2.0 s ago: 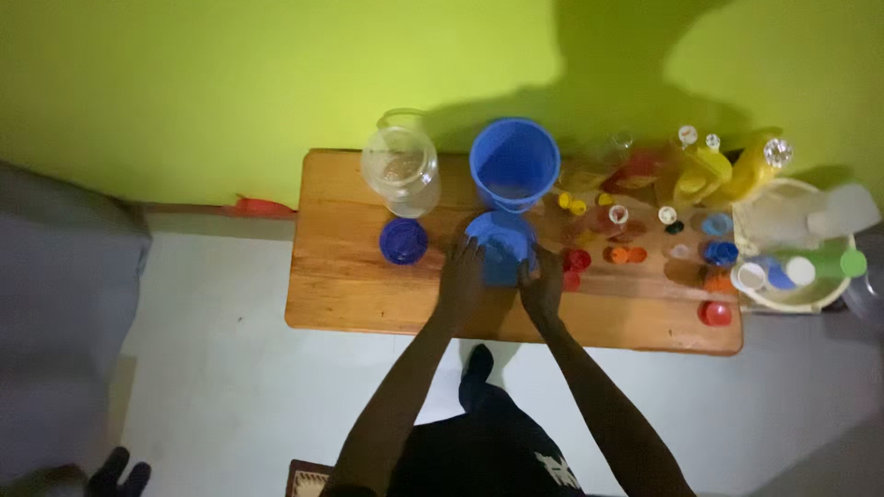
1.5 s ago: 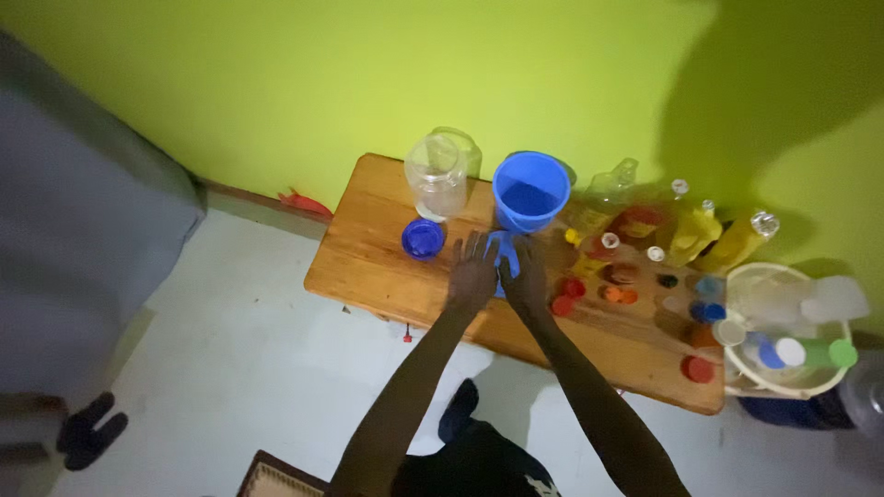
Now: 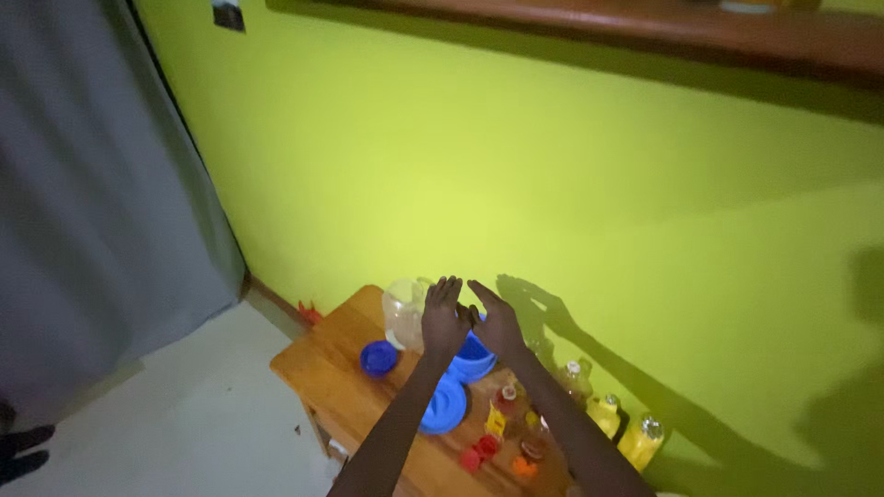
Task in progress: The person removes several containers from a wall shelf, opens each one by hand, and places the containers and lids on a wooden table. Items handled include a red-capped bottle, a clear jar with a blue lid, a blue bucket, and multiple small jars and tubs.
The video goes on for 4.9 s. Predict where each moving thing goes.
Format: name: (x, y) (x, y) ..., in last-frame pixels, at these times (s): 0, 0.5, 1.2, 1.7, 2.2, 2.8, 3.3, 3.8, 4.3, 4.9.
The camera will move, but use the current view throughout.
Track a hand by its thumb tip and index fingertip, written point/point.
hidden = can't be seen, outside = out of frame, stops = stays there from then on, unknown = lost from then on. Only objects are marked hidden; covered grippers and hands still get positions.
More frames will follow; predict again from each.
translucent tub of beige powder: hidden outside outside outside outside outside outside (561, 33) (468, 167) (433, 240)
white tub lid: hidden outside outside outside outside outside outside outside (478, 128) (462, 181)
left hand: (461, 306)/(458, 281) (479, 234)/(475, 223) (520, 157)/(507, 119) (569, 43)/outside outside outside outside (594, 53)/(566, 25) (504, 194)/(465, 155) (455, 273)/(431, 218)
right hand: (472, 307)/(471, 282) (488, 233)/(489, 221) (527, 156)/(540, 131) (590, 39)/outside outside outside outside (581, 11)/outside (448, 151)/(458, 120) (500, 156)/(427, 162)

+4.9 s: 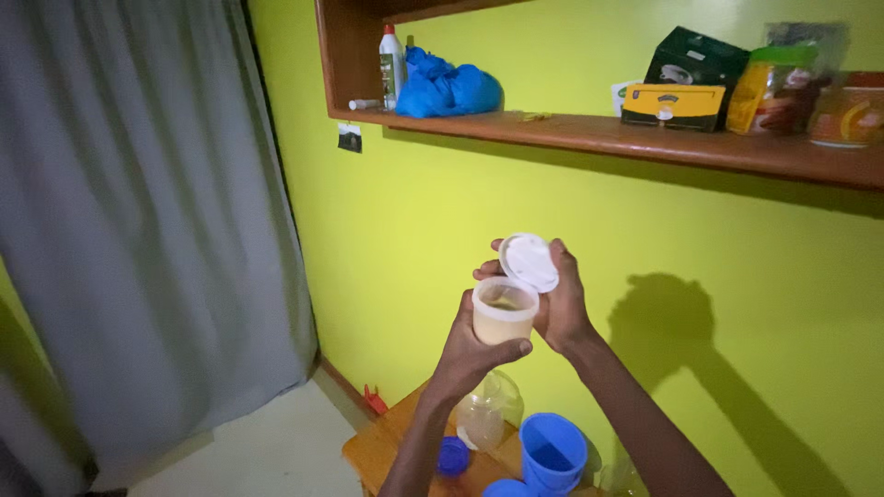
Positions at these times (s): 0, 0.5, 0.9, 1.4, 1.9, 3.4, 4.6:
translucent tub of beige powder: (504, 313) (480, 345) (479, 368) (499, 432) outside outside outside
white tub lid: (529, 262) (529, 303) (531, 339) (557, 442) outside outside outside
left hand: (527, 342)/(502, 295) (503, 372)/(480, 327) (499, 398)/(470, 356) (519, 465)/(497, 421) outside outside outside
right hand: (562, 240)/(498, 247) (570, 288)/(505, 287) (566, 330)/(515, 322) (588, 441)/(544, 423) outside outside outside

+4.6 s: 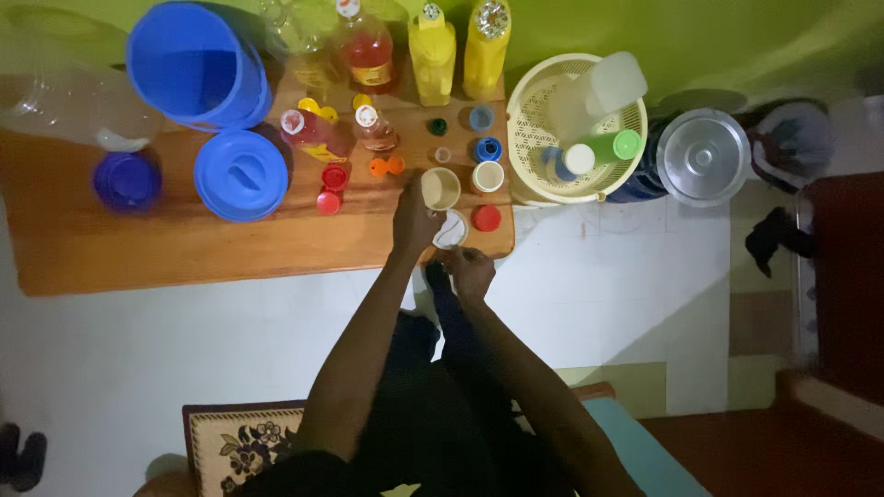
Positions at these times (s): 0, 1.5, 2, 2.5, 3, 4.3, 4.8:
translucent tub of beige powder: (439, 189) outside stops
white tub lid: (449, 229) outside stops
left hand: (443, 211)/(422, 173) (141, 201)/(70, 137) unknown
right hand: (456, 245)/(454, 255) (230, 170)/(224, 77) unknown

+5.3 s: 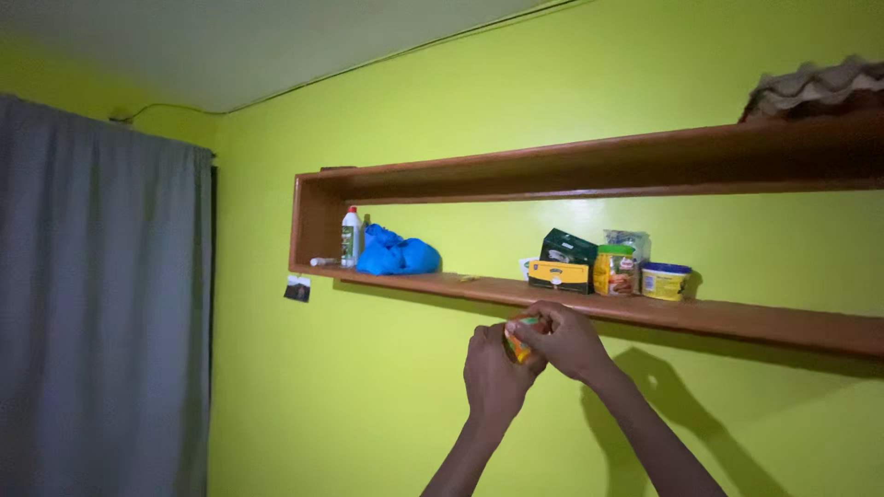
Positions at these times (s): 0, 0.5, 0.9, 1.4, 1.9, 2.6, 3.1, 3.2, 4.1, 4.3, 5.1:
small orange spice jar: (522, 344) (491, 443) (480, 474) outside outside outside outside outside outside outside outside
red-brown jar lid: (526, 322) (499, 415) (485, 443) (468, 468) (471, 471) outside outside outside outside outside outside
left hand: (541, 358)/(509, 338) (517, 454)/(490, 430) (500, 489)/(493, 472) outside/(479, 485) outside/(481, 496) outside outside outside outside outside outside
right hand: (510, 329)/(526, 325) (484, 433)/(505, 423) (473, 462)/(482, 450) (480, 479)/(448, 457) (468, 482)/(461, 470) outside/(500, 496) outside outside outside outside outside

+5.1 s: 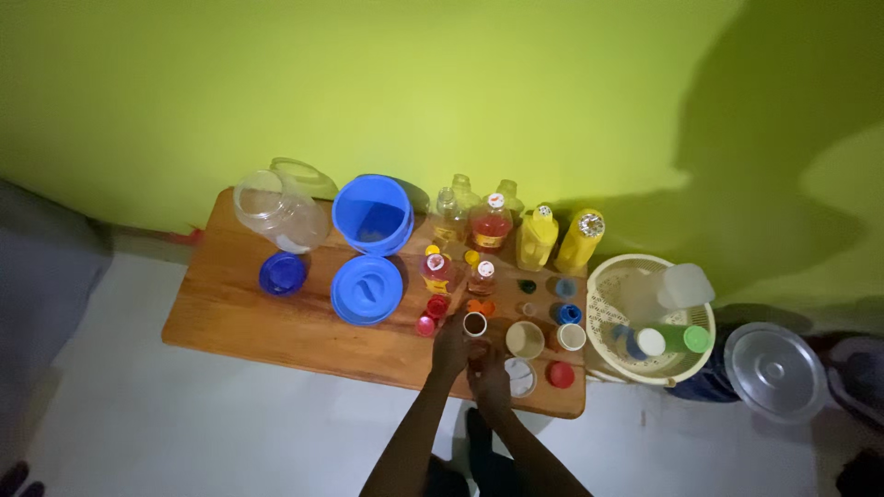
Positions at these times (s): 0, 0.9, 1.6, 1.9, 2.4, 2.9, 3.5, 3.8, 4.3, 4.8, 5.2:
small orange spice jar: (475, 326) (472, 351) stops
red-brown jar lid: (479, 358) (468, 375) stops
left hand: (473, 339)/(465, 306) (458, 405)/(455, 388) (433, 363)/(430, 348) (417, 355)/(411, 335) (348, 337)/(329, 299) (122, 239)/outside unknown
right hand: (470, 366)/(482, 344) (471, 400)/(479, 394) (439, 352)/(444, 356) (420, 342)/(429, 338) (358, 303)/(358, 277) (156, 186)/(72, 100) unknown

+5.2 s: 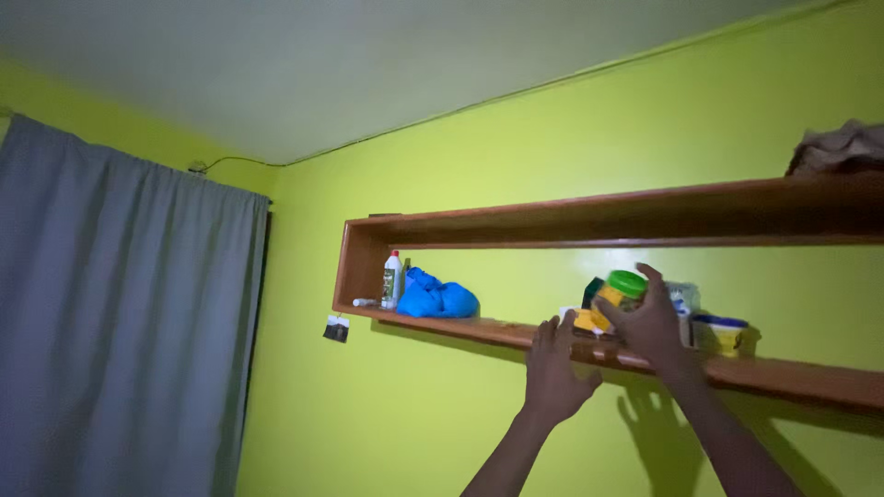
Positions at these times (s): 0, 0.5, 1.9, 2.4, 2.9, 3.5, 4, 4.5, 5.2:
yellow Royco jar: (615, 306) (522, 392) outside outside outside outside outside outside outside
green jar lid: (627, 283) (524, 363) outside outside outside outside outside outside outside
left hand: (600, 378)/(565, 311) (545, 410)/(501, 370) outside outside outside outside outside outside outside
right hand: (597, 304)/(637, 270) (510, 365)/(523, 364) outside outside outside outside outside outside outside

